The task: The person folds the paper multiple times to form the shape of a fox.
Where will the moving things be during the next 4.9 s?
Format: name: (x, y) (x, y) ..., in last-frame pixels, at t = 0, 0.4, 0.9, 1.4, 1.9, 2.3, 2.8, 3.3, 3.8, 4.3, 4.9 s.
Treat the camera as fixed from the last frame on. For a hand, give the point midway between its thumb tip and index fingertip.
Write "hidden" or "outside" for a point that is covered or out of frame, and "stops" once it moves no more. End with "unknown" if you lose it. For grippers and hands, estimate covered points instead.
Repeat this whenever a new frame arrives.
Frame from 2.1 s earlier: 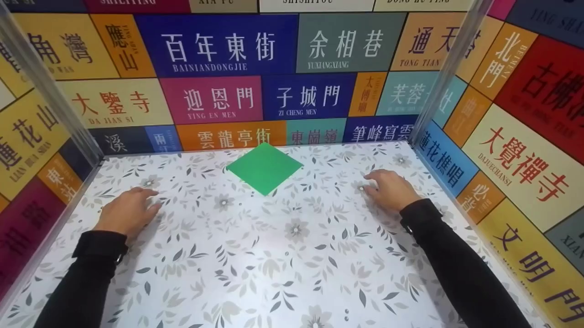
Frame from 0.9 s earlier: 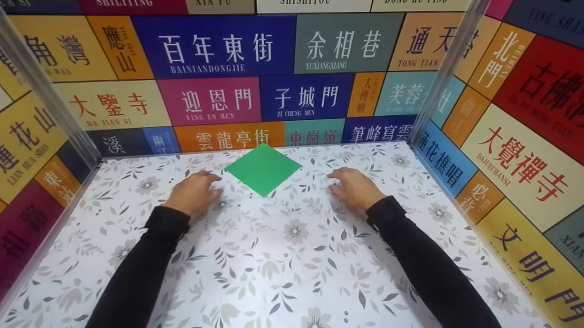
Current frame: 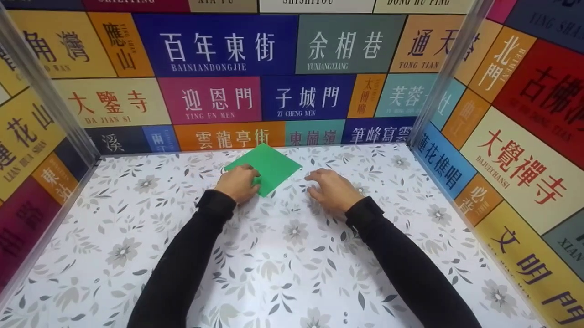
green origami paper: (264, 169) (263, 169) (266, 173) (269, 183) (274, 193) (276, 198) (280, 206) (281, 210) (280, 210) (279, 211) (279, 215)
left hand: (265, 177) (265, 183) (267, 188) (269, 199) (274, 210) (276, 216) (283, 225) (286, 231) (286, 231) (283, 229) (278, 220)
right hand: (313, 180) (309, 183) (307, 185) (305, 187) (305, 189) (308, 192) (305, 197) (303, 203) (305, 208) (303, 210) (301, 213)

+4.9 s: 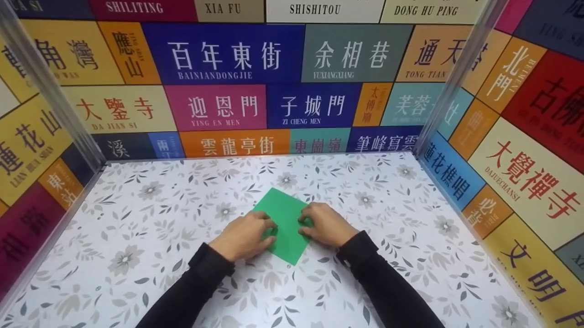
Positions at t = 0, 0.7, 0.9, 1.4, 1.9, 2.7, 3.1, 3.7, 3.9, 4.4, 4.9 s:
green origami paper: (283, 224) (279, 229) (277, 232) (275, 232) (273, 230) stops
left hand: (282, 230) (275, 223) (272, 224) (270, 223) (269, 221) (264, 205) (262, 194) (264, 192) stops
right hand: (305, 223) (300, 226) stops

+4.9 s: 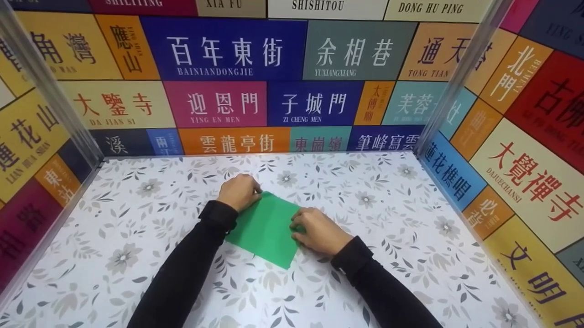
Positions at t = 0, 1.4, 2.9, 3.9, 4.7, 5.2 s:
green origami paper: (269, 228) (271, 228) (278, 233) (280, 235) stops
left hand: (267, 189) (269, 187) (278, 215) (280, 223) (278, 225) (283, 236)

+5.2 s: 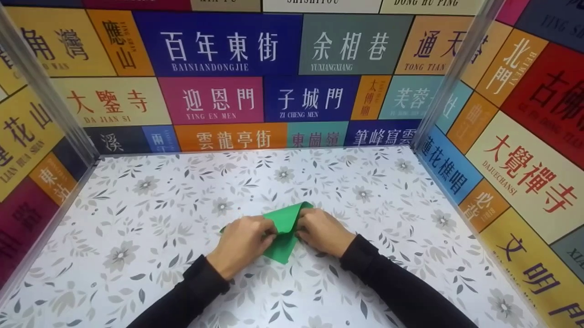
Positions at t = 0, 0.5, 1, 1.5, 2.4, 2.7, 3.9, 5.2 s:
left hand: (281, 231) (284, 241) (279, 243) (281, 243) (282, 249) (282, 248) (286, 254) (285, 257)
right hand: (302, 229) (303, 232) (303, 232) (312, 226) (298, 226) (296, 231) (300, 240) (296, 243)

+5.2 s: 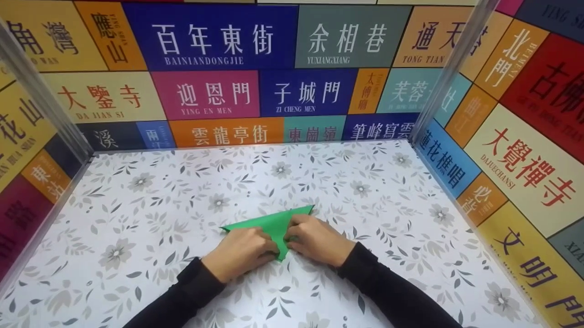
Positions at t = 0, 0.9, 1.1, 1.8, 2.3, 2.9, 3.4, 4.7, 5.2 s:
left hand: (282, 253) (280, 253) (279, 247) (275, 239) stops
right hand: (293, 239) (292, 241) (292, 240) (293, 240) (293, 239) (288, 207) (279, 206) stops

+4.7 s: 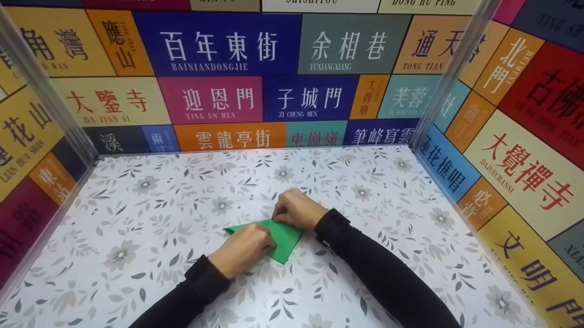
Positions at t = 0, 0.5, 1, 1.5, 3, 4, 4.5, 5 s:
right hand: (279, 216) (281, 212) (279, 212) (286, 210) (316, 206) (321, 204) (309, 208) (295, 228)

